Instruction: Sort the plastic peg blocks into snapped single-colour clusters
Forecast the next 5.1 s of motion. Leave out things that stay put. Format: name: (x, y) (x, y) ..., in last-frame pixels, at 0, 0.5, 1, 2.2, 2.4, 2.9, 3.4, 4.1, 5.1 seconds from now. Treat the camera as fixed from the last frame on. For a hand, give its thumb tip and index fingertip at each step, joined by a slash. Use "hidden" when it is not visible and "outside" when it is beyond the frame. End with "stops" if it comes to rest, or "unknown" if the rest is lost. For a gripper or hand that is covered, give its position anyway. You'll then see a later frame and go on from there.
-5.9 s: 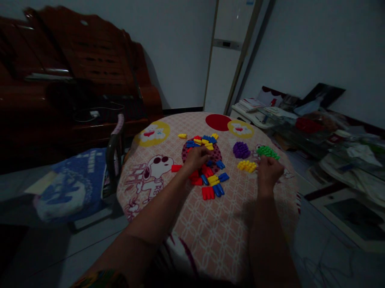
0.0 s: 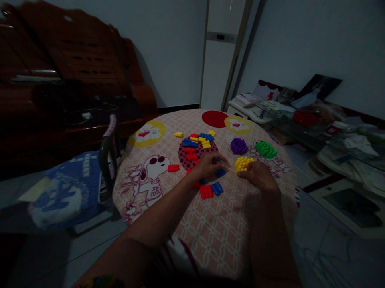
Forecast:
yellow peg block: (206, 145) (206, 145) (206, 145) (223, 154) (226, 159) (264, 155) (253, 171) (251, 167) hidden
right hand: (239, 172)/(246, 177) (242, 171)/(246, 169) (243, 170)/(246, 165) (229, 153)/(227, 162) (229, 154)/(226, 160) (267, 157)/(269, 154) (260, 168)/(255, 164) (250, 171)/(253, 168) (236, 155)/(234, 160)

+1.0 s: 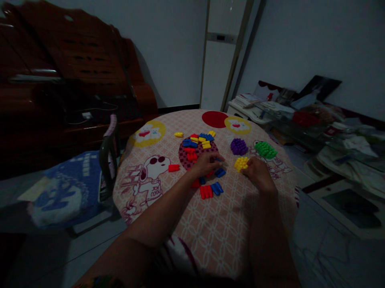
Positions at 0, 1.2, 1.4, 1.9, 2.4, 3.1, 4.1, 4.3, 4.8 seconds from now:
yellow peg block: (206, 145) (224, 154) (226, 159) (264, 156) (253, 171) (251, 167) hidden hidden hidden
yellow peg block: hidden hidden hidden hidden hidden hidden (206, 144) (208, 146) (218, 154)
right hand: (243, 170)/(246, 166) (229, 153)/(228, 162) (230, 154)/(226, 160) (267, 157)/(269, 154) (260, 168)/(255, 165) (250, 172)/(253, 168) (236, 155)/(234, 160) (236, 155)/(234, 161) (230, 157)/(228, 156)

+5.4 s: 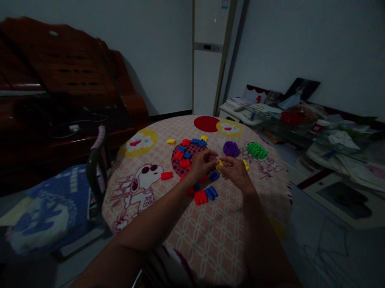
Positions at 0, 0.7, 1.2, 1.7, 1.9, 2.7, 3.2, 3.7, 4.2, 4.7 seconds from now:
yellow peg block: (220, 164) (245, 170) (242, 171) hidden hidden hidden hidden hidden hidden hidden
yellow peg block: (204, 138) (204, 138) (204, 138) hidden hidden (219, 157) (241, 161) (237, 173) (235, 173) hidden
left hand: (219, 163)/(217, 157) (214, 161)/(215, 158) (213, 162)/(214, 160) (211, 139)/(213, 134) (209, 145)/(210, 142) (218, 155)/(213, 156) (217, 156)/(214, 155) (207, 152)/(205, 151) (203, 149)/(202, 149) (172, 145)/(173, 138)
right hand: (217, 167)/(217, 162) (250, 171)/(249, 174) (246, 168)/(244, 170) (224, 162)/(224, 168) (224, 161)/(224, 168) (220, 161)/(219, 158) (244, 164)/(243, 162) (237, 175)/(237, 174) (236, 181)/(244, 187) (230, 177)/(236, 186)

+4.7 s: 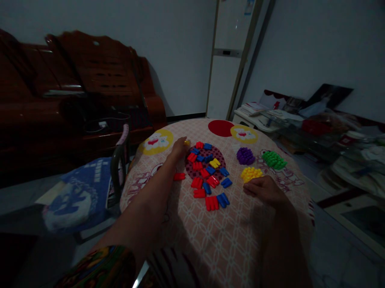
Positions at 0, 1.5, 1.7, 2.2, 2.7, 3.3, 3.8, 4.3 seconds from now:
yellow peg block: (187, 142) (272, 174) (264, 178) (262, 181) hidden hidden hidden hidden
yellow peg block: (215, 162) (215, 162) (215, 162) (215, 162) (219, 164) (238, 172) (246, 177) (261, 187)
left hand: (187, 146)/(188, 139) (230, 169)/(230, 162) (230, 169)/(230, 164) (215, 158)/(216, 155) (217, 165)/(221, 162) (237, 172)/(235, 168) (244, 180)/(243, 175) (250, 195)/(255, 194)
right hand: (244, 184)/(250, 195) (265, 175)/(268, 174) (262, 182)/(264, 180) (260, 187)/(261, 184) (273, 174)/(271, 177) (248, 177)/(249, 168) (246, 183)/(248, 176) (257, 190)/(265, 190)

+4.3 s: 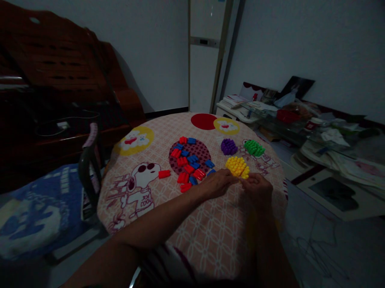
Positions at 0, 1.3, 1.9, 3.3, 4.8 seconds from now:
blue peg block: hidden hidden hidden (225, 185) (258, 161)
blue peg block: hidden hidden hidden (195, 158) (215, 162)
left hand: (234, 182)/(239, 181) (230, 186)/(235, 186) (231, 184)/(235, 184) (195, 162)/(198, 153) (216, 167)/(216, 157)

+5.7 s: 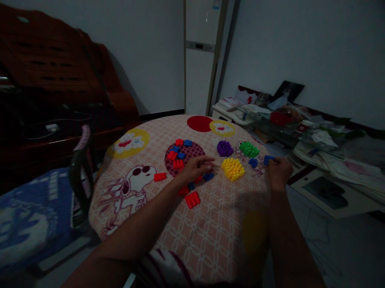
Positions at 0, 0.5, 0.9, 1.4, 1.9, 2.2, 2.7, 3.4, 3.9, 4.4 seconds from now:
blue peg block: (268, 161) (266, 162) (258, 164) stops
blue peg block: (208, 177) (208, 177) (208, 177) (208, 177) (208, 177) (208, 177) (208, 177) (208, 177) (240, 169) (265, 164)
left hand: (214, 169)/(215, 161) (214, 170)/(215, 163) (214, 170)/(215, 163) (214, 170)/(216, 164) (213, 169)/(214, 163) (208, 164)/(209, 160) (208, 164)/(208, 160) (199, 157)/(199, 154) (194, 156)/(194, 154) (196, 158)/(197, 156)
right hand: (270, 160)/(270, 159) (266, 163)/(265, 160) (256, 166)/(256, 161) (252, 166)/(256, 163) (254, 165)/(255, 161) (253, 166)/(254, 159) (253, 166)/(255, 157) (253, 159)/(254, 152) (211, 174)/(207, 174) (268, 163)/(266, 161)

